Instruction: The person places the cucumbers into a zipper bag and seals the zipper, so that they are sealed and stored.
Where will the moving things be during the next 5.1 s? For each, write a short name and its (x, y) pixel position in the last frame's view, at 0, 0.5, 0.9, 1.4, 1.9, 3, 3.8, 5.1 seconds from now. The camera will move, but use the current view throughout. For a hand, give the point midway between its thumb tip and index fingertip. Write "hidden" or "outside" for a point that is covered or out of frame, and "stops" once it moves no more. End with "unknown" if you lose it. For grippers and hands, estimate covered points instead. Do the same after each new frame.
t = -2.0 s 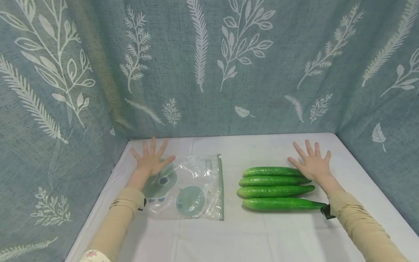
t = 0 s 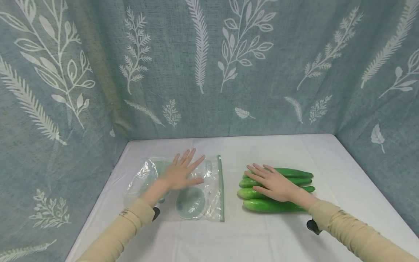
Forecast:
left hand: (196, 166) (204, 173) (210, 181) (212, 186) (212, 190) (206, 184) (200, 177) (200, 174)
right hand: (240, 178) (228, 184) (222, 190) (218, 193) (212, 197) (212, 195) (211, 195) (214, 188)

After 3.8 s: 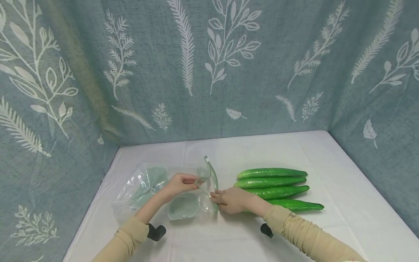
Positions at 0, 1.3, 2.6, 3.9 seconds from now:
right hand: (205, 199) (207, 192) (247, 174) (292, 168)

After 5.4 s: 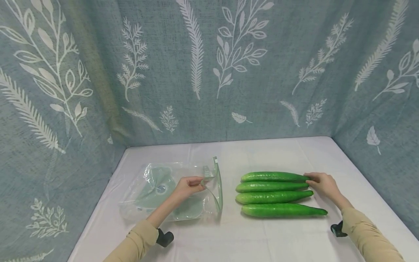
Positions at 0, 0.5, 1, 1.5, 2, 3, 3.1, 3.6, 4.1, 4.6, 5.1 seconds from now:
green cucumber: (275, 176) (275, 176) (275, 175) (275, 174) (271, 173) (256, 181) (254, 182) (240, 188) (229, 191) (218, 191) (207, 194)
right hand: (294, 177) (295, 177) (296, 174) (298, 173) (293, 171) (281, 176) (278, 176) (262, 179) (252, 183) (241, 183) (230, 189)

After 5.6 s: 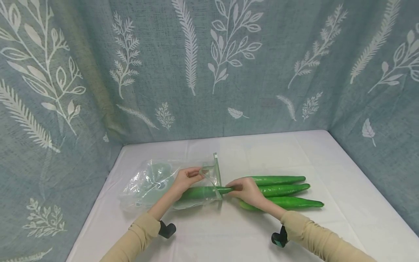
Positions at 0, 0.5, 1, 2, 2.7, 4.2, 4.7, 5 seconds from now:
green cucumber: (196, 193) (187, 197) (184, 203) stops
right hand: (218, 189) (210, 193) (209, 195) (214, 190) (227, 182) (281, 167) (288, 173) (288, 176)

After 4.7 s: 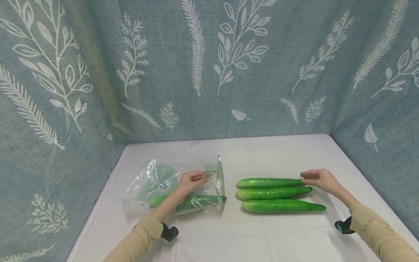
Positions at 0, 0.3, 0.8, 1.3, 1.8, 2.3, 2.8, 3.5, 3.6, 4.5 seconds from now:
green cucumber: (271, 183) (271, 183) (271, 182) (271, 183) (272, 183) (271, 181) (271, 179) (266, 174) (265, 175) (249, 180)
right hand: (290, 176) (290, 179) (290, 182) (291, 181) (291, 180) (292, 177) (293, 176) (291, 172) (289, 172) (272, 173)

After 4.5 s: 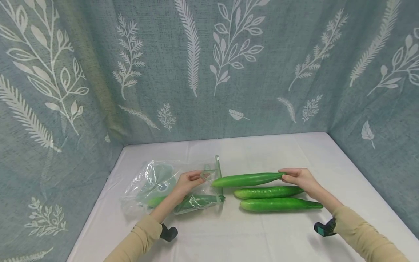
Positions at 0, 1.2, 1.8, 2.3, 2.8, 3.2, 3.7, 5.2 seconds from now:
green cucumber: (247, 180) (226, 186) (215, 187) (205, 189) (196, 190) (191, 191) (187, 191) (186, 192)
right hand: (270, 172) (247, 177) (238, 179) (227, 184) (218, 186) (213, 187) stops

